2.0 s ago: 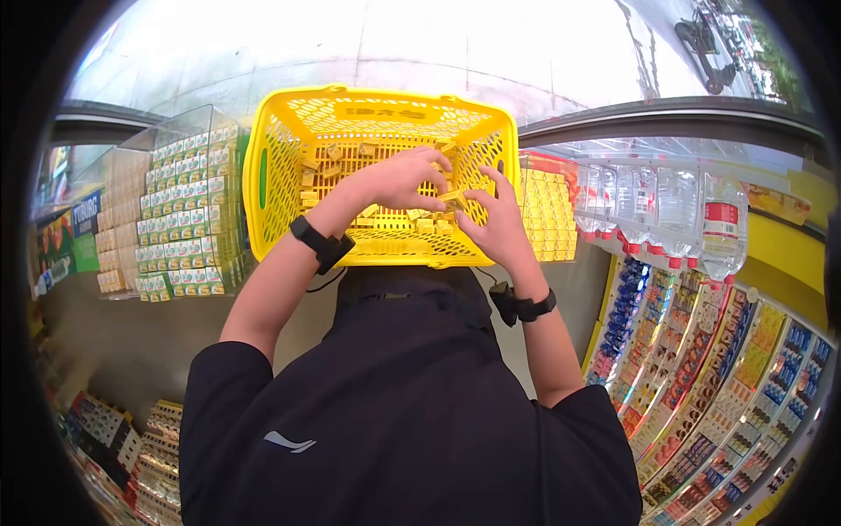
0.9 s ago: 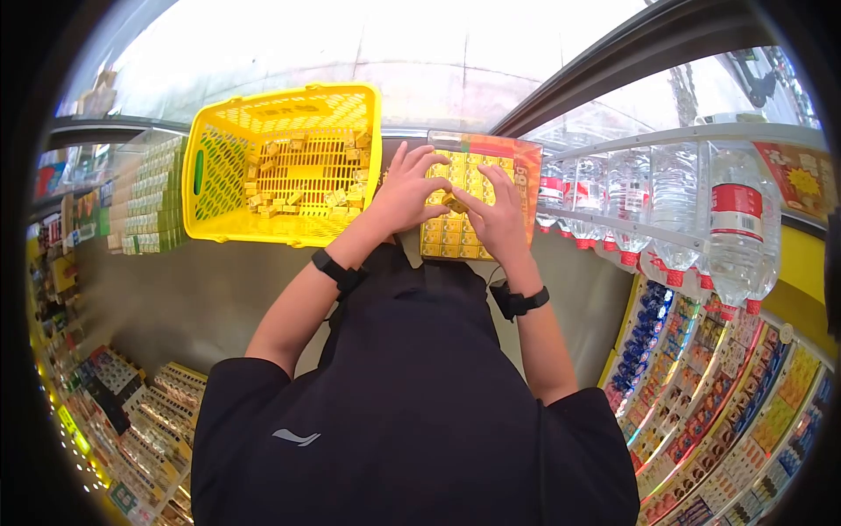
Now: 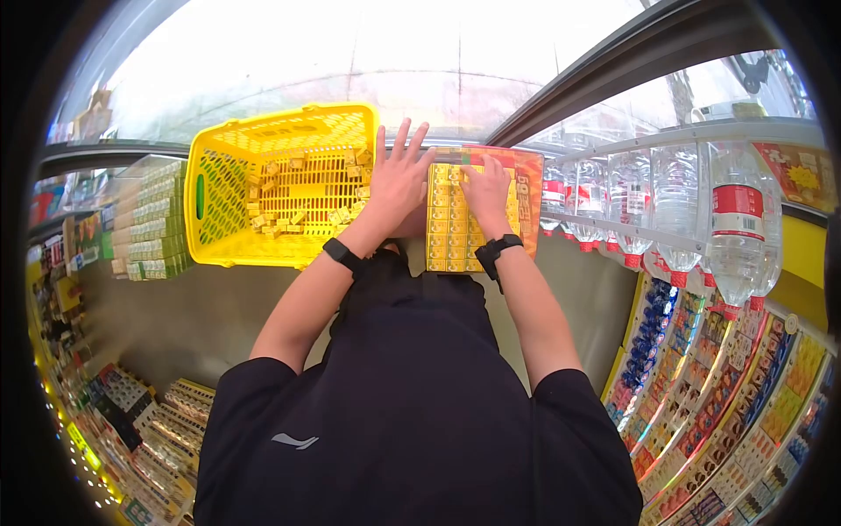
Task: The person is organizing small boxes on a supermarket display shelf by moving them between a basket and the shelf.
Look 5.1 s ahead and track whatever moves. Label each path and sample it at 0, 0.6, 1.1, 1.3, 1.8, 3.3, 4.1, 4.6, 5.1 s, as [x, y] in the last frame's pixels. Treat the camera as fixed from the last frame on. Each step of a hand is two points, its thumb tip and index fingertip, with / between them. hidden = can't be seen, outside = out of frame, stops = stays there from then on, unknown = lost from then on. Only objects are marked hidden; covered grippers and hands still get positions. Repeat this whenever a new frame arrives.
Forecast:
small yellow box: hidden hidden hidden hidden hidden hidden [299, 161] [300, 165] [321, 187]
left hand: [419, 176]/[434, 146] [405, 178]/[417, 148] [407, 180]/[416, 149] [412, 182]/[419, 147] [322, 193]/[319, 154] [284, 190]/[292, 161] [284, 181]/[298, 161] [296, 181]/[307, 159] [316, 200]/[315, 179]
right hand: [462, 180]/[463, 164] [454, 167]/[450, 162] [445, 176]/[441, 166] [448, 175]/[446, 162] [422, 185]/[422, 162] [305, 174]/[295, 157] [306, 172]/[301, 161] [306, 185]/[302, 172] [328, 221]/[325, 194]

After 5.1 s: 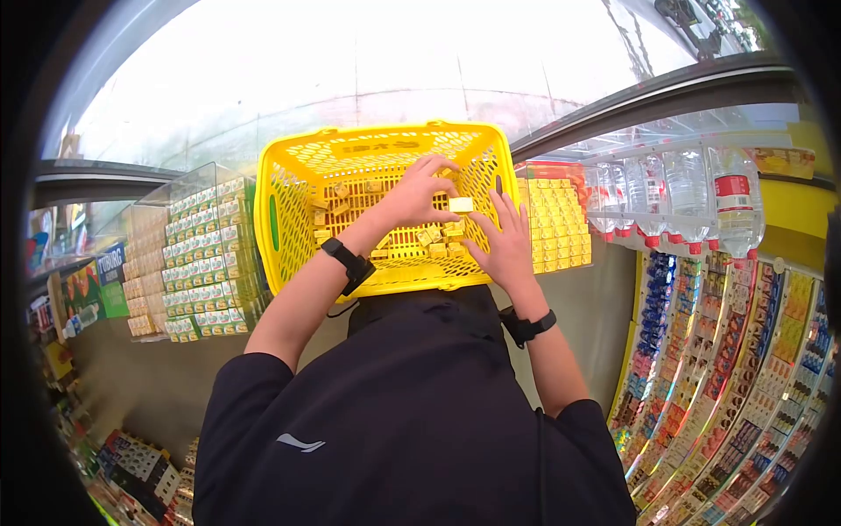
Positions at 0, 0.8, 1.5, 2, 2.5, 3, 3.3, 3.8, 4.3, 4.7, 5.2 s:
small yellow box: [460, 204] [573, 234] [571, 227] [557, 198] hidden hidden hidden hidden hidden hidden hidden
left hand: [455, 217]/[451, 196] [579, 246]/[570, 222] [567, 235]/[563, 217] [550, 209]/[555, 189] [544, 212]/[531, 181] [539, 210]/[523, 185] [538, 202]/[520, 181] [534, 201]/[517, 179] [537, 206]/[523, 183] [544, 225]/[531, 200] [551, 239]/[552, 218]
right hand: [471, 237]/[473, 210] [573, 247]/[586, 236] [570, 238]/[583, 223] [558, 202]/[557, 189] [542, 183]/[540, 176] [536, 187]/[532, 173] [536, 187]/[530, 172] [536, 189]/[530, 172] [546, 193]/[536, 175] [543, 192]/[535, 180] [571, 215]/[565, 209]

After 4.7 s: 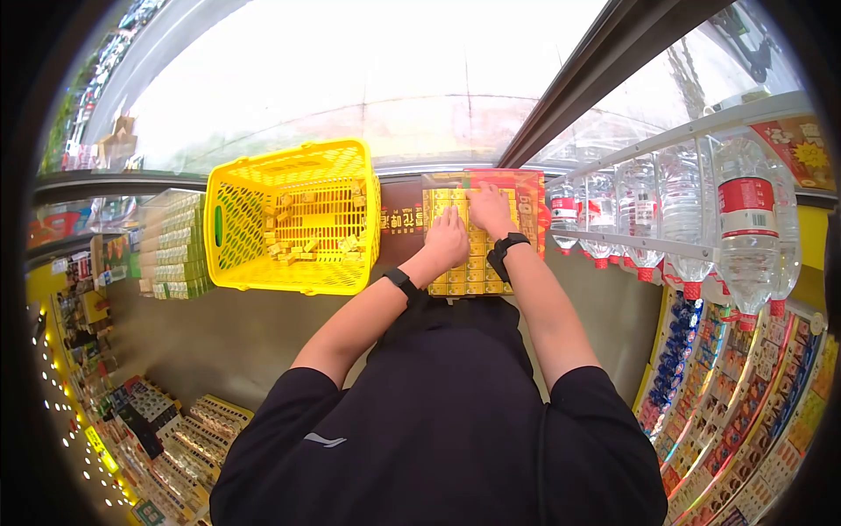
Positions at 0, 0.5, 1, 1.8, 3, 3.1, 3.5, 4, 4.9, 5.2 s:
small yellow box: hidden hidden hidden hidden hidden hidden hidden [293, 204] [423, 227] [479, 211]
left hand: [464, 241]/[455, 212] [463, 258]/[472, 234] [470, 265]/[475, 248] [402, 245]/[403, 213] [296, 213]/[293, 179] [298, 214]/[297, 181] [310, 212]/[310, 187] [288, 215]/[295, 194] [414, 232]/[412, 217] [467, 214]/[468, 199]
right hand: [473, 204]/[470, 190] [496, 232]/[491, 224] [496, 246]/[493, 243] [412, 253]/[402, 223] [316, 218]/[305, 191] [314, 217]/[308, 190] [315, 200]/[314, 189] [297, 207]/[297, 195] [438, 237]/[437, 217] [486, 213]/[486, 202]

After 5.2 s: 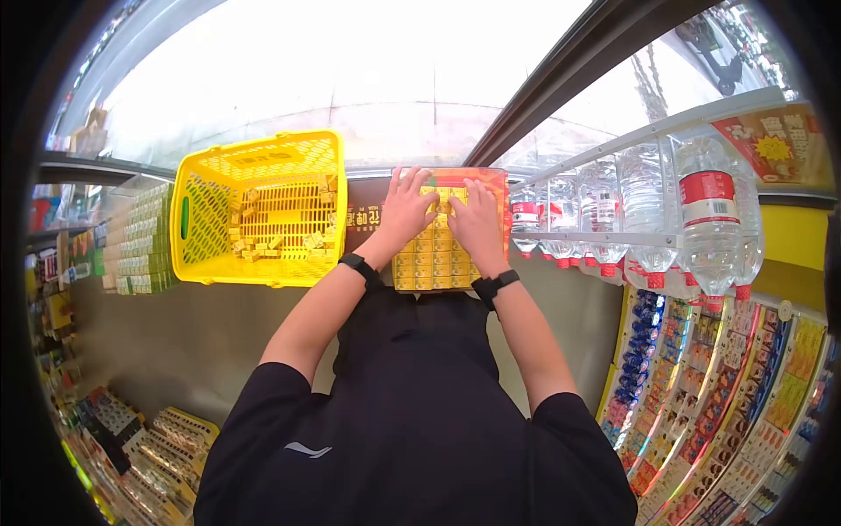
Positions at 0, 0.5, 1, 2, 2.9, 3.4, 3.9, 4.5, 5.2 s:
left hand: [431, 209]/[433, 194] [433, 219]/[430, 188] [438, 220]/[434, 199] [355, 200]/[353, 166] [269, 199]/[271, 165] [268, 206]/[262, 184] [282, 210]/[285, 189] [274, 206]/[279, 186] [265, 208]/[271, 181]
right hand: [450, 209]/[451, 197] [451, 190]/[451, 187] [446, 191]/[447, 191] [381, 225]/[379, 188] [279, 195]/[284, 162] [305, 201]/[322, 172] [284, 210]/[284, 196] [306, 209]/[311, 183] [292, 201]/[293, 190]

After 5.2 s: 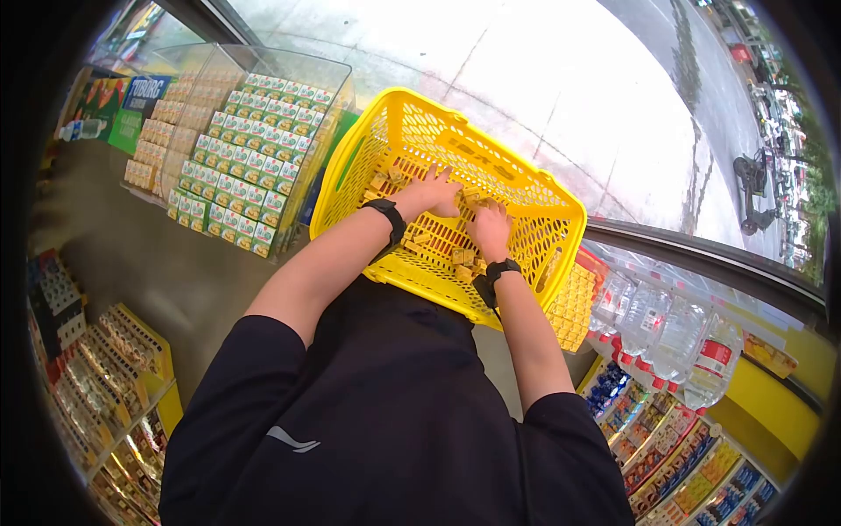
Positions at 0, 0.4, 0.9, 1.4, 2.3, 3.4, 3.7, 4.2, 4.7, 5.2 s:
small yellow box: [468, 200] [489, 213] [532, 274] [571, 338] [597, 305] hidden hidden hidden hidden hidden
left hand: [454, 213]/[459, 182] [476, 223]/[485, 210] [518, 271]/[530, 261] [560, 337]/[571, 329] [590, 303]/[599, 297] [575, 293]/[579, 266] stops
right hand: [472, 216]/[472, 202] [478, 255]/[482, 231] [519, 300]/[526, 280] [573, 346]/[584, 335] [595, 309]/[606, 299] [593, 275]/[592, 272] [586, 275]/[586, 268] [585, 276]/[588, 267] [580, 274]/[585, 266] [576, 276]/[589, 258]

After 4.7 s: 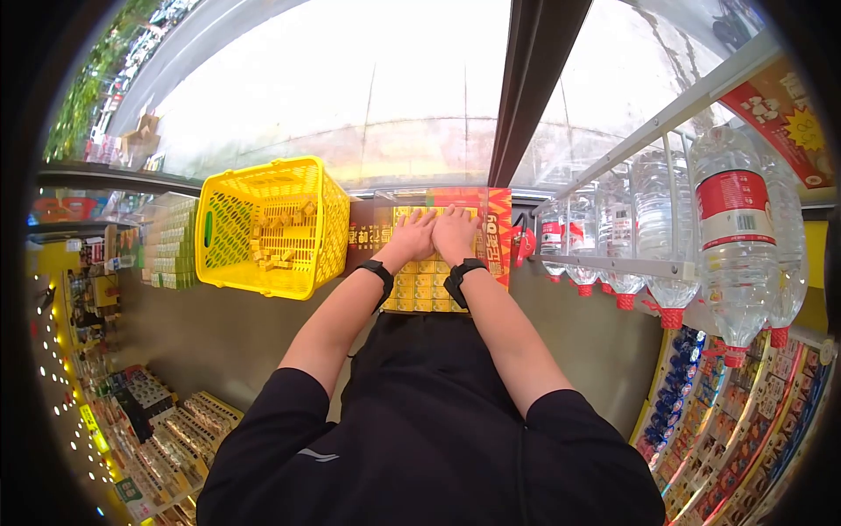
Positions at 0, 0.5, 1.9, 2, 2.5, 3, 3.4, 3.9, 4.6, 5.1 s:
small yellow box: hidden hidden hidden hidden hidden hidden hidden hidden [284, 211] [264, 244]
left hand: [437, 241]/[438, 211] [438, 240]/[439, 210] [318, 246]/[316, 207] [303, 245]/[300, 208] [259, 223]/[255, 193] [291, 221]/[295, 197] [297, 227]/[302, 208] [301, 224]/[307, 209] [276, 224]/[283, 205] [262, 251]/[260, 233]
right hand: [442, 215]/[454, 204] [440, 220]/[451, 193] [338, 249]/[342, 215] [313, 248]/[317, 214] [252, 221]/[249, 198] [293, 224]/[294, 203] [298, 224]/[295, 206] [311, 216]/[310, 205] [288, 220]/[287, 206] [271, 254]/[266, 236]

